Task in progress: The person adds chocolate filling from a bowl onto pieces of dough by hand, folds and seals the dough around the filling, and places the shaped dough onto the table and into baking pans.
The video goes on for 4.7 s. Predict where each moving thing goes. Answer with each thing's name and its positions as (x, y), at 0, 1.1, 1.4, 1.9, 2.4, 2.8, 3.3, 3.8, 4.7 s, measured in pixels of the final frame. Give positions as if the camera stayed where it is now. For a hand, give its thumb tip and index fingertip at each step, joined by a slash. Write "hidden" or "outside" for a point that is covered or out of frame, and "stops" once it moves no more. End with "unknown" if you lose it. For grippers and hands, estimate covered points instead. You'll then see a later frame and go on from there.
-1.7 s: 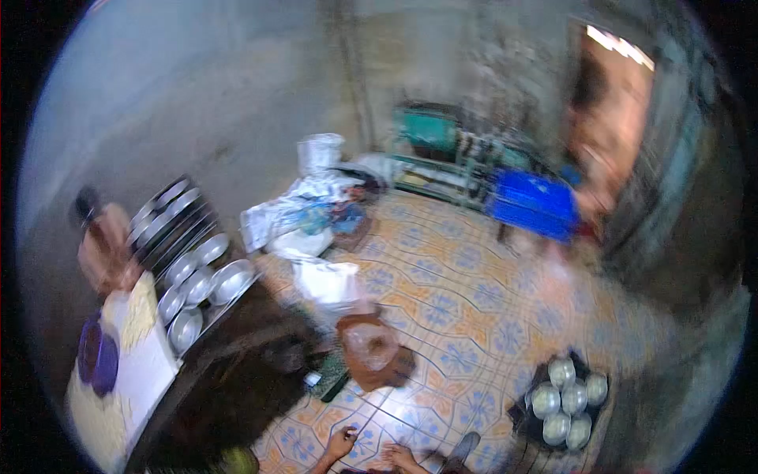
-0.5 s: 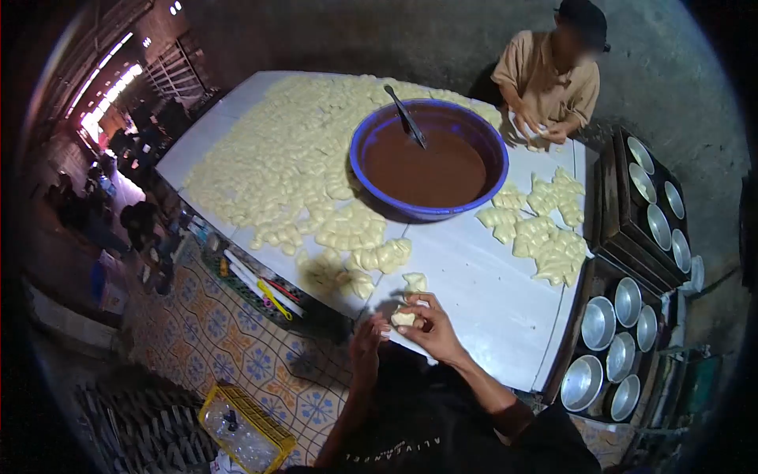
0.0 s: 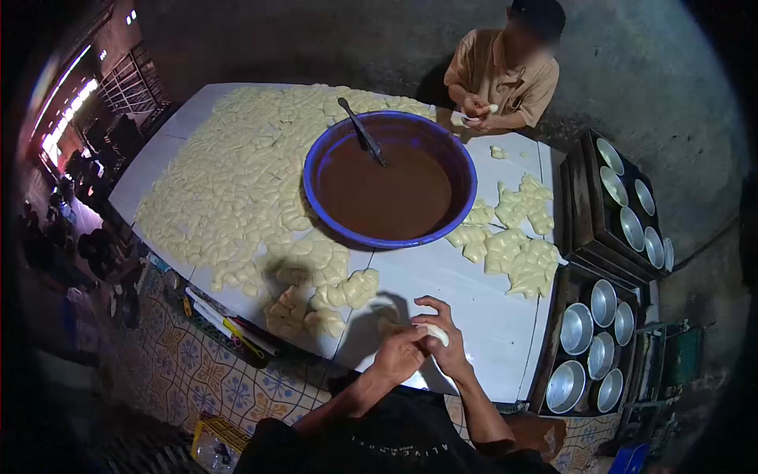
dough piece: (435, 334) (447, 299) (458, 331) (444, 331) (443, 324) stops
dough piece: (386, 315) (386, 315) (386, 315) (386, 315) (386, 315) (460, 280) (440, 307) (437, 223) (433, 304)
left hand: (426, 337)/(433, 332) (423, 289)/(427, 287) (446, 328)/(445, 318) (441, 334)/(439, 324) (371, 324)/(360, 303) (384, 326)/(373, 296) (440, 308)/(439, 300) (423, 204)/(431, 213) (435, 308)/(434, 291)
right hand: (435, 334)/(419, 308) (443, 315)/(442, 304) (457, 321)/(458, 311) (443, 332)/(440, 317) (429, 319)/(427, 301) (466, 277)/(461, 275) (453, 297)/(447, 287) (472, 306)/(456, 264) (445, 313)/(446, 299)

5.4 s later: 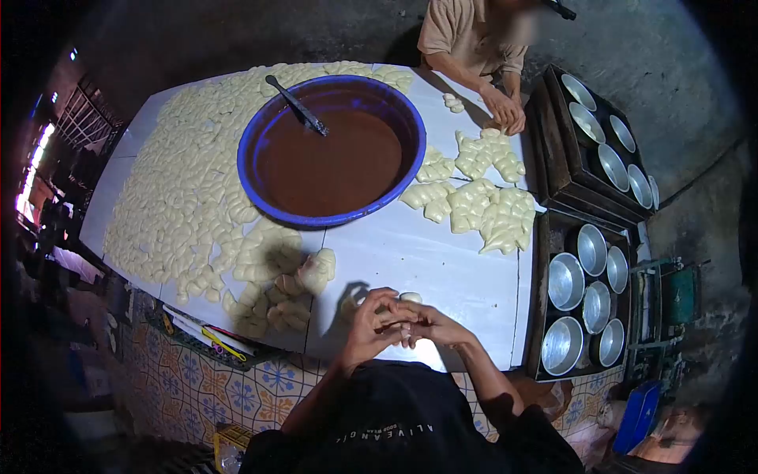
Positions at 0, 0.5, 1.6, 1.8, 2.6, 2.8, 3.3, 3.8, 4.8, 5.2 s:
dough piece: (349, 306) (346, 310) (355, 177) (352, 194) (403, 292) (395, 304) (402, 266) hidden hidden hidden
dough piece: hidden hidden hidden hidden hidden hidden hidden (326, 268) (456, 270) (456, 270)
dough piece: hidden hidden hidden hidden hidden hidden hidden hidden (300, 281) (394, 271)
left hand: (403, 321)/(393, 290) (306, 295)/(307, 289) (353, 163)/(357, 181) (365, 170)/(350, 197) (396, 295)/(397, 283) (395, 291)/(394, 295) (359, 286)/(355, 277) (325, 279)/(304, 257) (306, 308)/(282, 292) (349, 294)/(339, 278)
right hand: (403, 322)/(390, 304) (359, 313)/(350, 293) (424, 265)/(409, 231) (414, 261)/(409, 237) (407, 284)/(407, 274) (397, 299)/(393, 289) (405, 277)/(396, 261) (333, 264)/(324, 254) (309, 282)/(303, 269) (389, 264)/(397, 263)

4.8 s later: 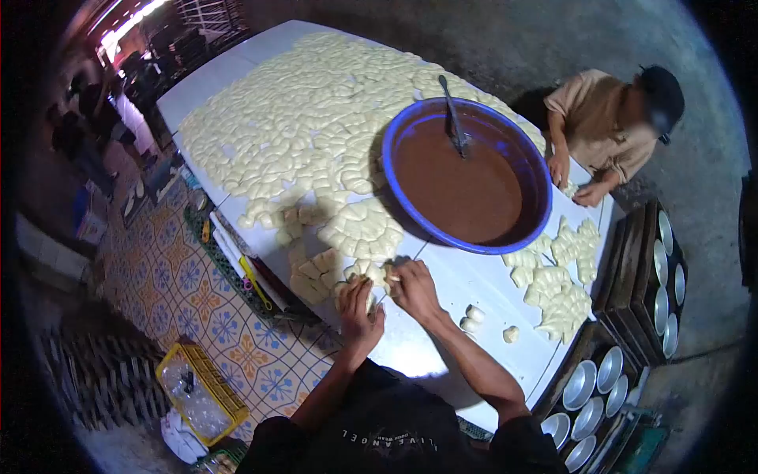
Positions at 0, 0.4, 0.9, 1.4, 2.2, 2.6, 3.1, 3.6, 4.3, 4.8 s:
dough piece: (384, 275) (482, 312) (520, 348) stops
dough piece: hidden hidden (421, 307) (484, 345) (549, 382) (531, 384) (531, 367) stops
dough piece: hidden hidden hidden hidden (425, 321) (425, 321) (425, 321) (427, 332) (522, 371) (522, 371)
left hand: (381, 303)/(370, 278) (426, 310)/(427, 292) (430, 314)/(424, 298) (432, 301)/(433, 304) (420, 303)/(417, 269) (482, 389)/(503, 354) (407, 310)/(419, 308) (400, 315)/(414, 290) (476, 323)/(485, 301) (462, 340)/(472, 317)
right hand: (397, 281)/(398, 267) (494, 307)/(500, 310) (501, 353)/(514, 341) (512, 346)/(511, 341) (573, 380)/(571, 372) (558, 374)/(556, 359) (537, 366)/(538, 361) (423, 331)/(424, 322) (488, 352)/(494, 331) (472, 349)/(490, 321)

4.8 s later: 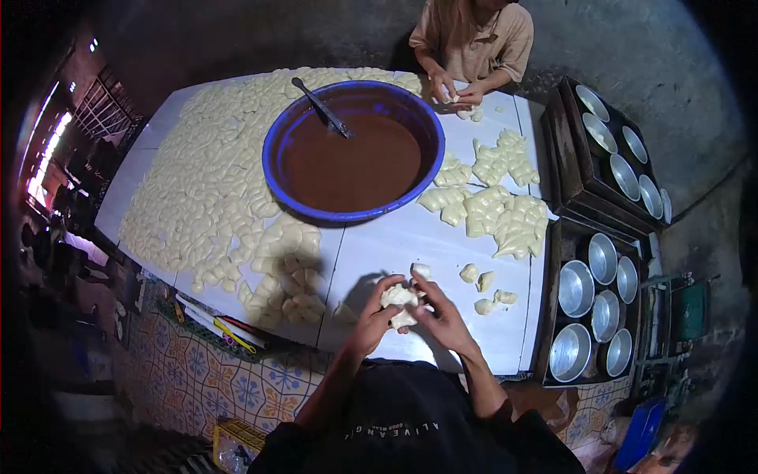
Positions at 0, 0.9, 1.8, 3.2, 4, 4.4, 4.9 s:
dough piece: (469, 273) (469, 273) (469, 273) (469, 273) (469, 273) (470, 267) (421, 288)
dough piece: (403, 316) (528, 305) (499, 318) stops
dough piece: (396, 295) (320, 284) (412, 296) (414, 298) (440, 292) stops
left hand: (399, 302)/(400, 276) (307, 276)/(317, 273) (400, 294)/(411, 289) (411, 304)/(410, 291) (384, 292)/(382, 281) (397, 297)/(399, 291) (419, 291)/(420, 285)
right hand: (412, 306)/(416, 272) (531, 299)/(526, 292) (412, 299)/(392, 279) (422, 293)/(420, 287) (446, 305)/(448, 286) (465, 275)/(462, 266) (431, 270)/(416, 265)

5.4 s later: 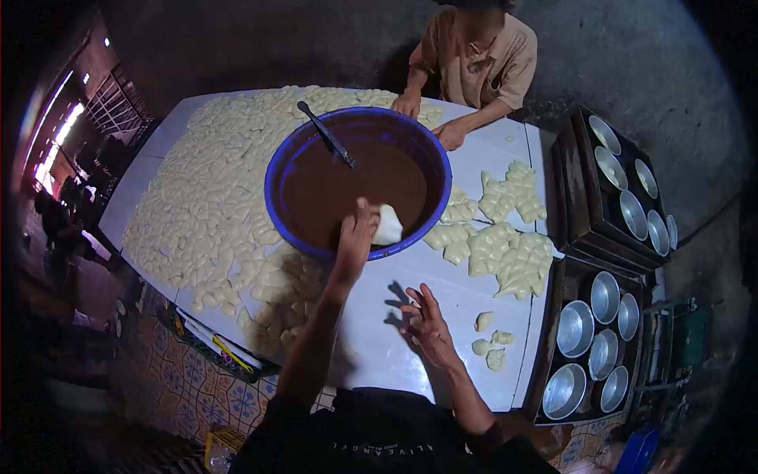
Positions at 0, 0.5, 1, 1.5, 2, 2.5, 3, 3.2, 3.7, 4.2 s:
dough piece: (386, 225) (424, 300) (419, 336) (416, 364) (436, 316) hidden hidden hidden hidden hidden
dough piece: (483, 320) (483, 320) (483, 320) (483, 320) (483, 320) (433, 327) (426, 339) (428, 294) (369, 240) (398, 311)
left hand: (363, 204)/(386, 213) (379, 252)/(424, 276) (412, 336)/(414, 327) (420, 349)/(417, 325) (424, 318)/(418, 296) (426, 336)/(427, 316) (393, 325)/(417, 322) (356, 280)/(419, 265) (378, 211)/(372, 231) (398, 316)/(394, 299)
right hand: (432, 332)/(420, 283) (427, 306)/(417, 292) (423, 332)/(425, 319) (420, 352)/(417, 331) (455, 323)/(453, 309) (436, 333)/(437, 316) (411, 344)/(401, 313) (433, 333)/(424, 284) (427, 308)/(422, 283) (416, 316)/(410, 305)

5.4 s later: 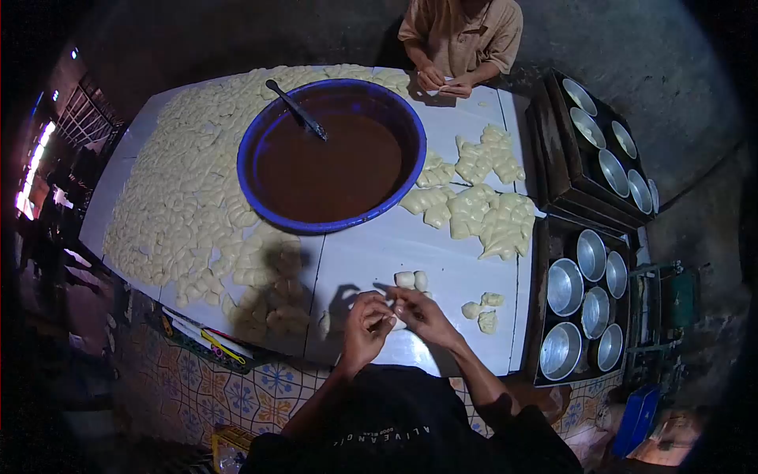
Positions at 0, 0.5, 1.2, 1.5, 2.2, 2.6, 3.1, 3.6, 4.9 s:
dough piece: (392, 309) (389, 289) hidden hidden hidden hidden hidden hidden hidden
dough piece: (470, 310) (470, 310) (470, 310) (470, 310) (416, 315) (401, 315) (349, 177) hidden (410, 309)
bunch of filled dough rolls: hidden hidden (483, 308) (558, 336) (555, 348) stops
left hand: (395, 317)/(387, 300) (372, 281)/(368, 271) (398, 289)/(403, 274) (404, 296)/(410, 296) (396, 314)/(401, 304) (395, 309)/(398, 304) (343, 154)/(353, 169) (344, 148)/(351, 186) (410, 295)/(410, 302)
right hand: (397, 310)/(391, 289) (405, 295)/(389, 266) (489, 308)/(488, 290) (549, 335)/(573, 327) (423, 319)/(422, 302) (407, 300)/(391, 289) (414, 295)/(410, 242) (398, 275)/(402, 242) (413, 309)/(410, 297)

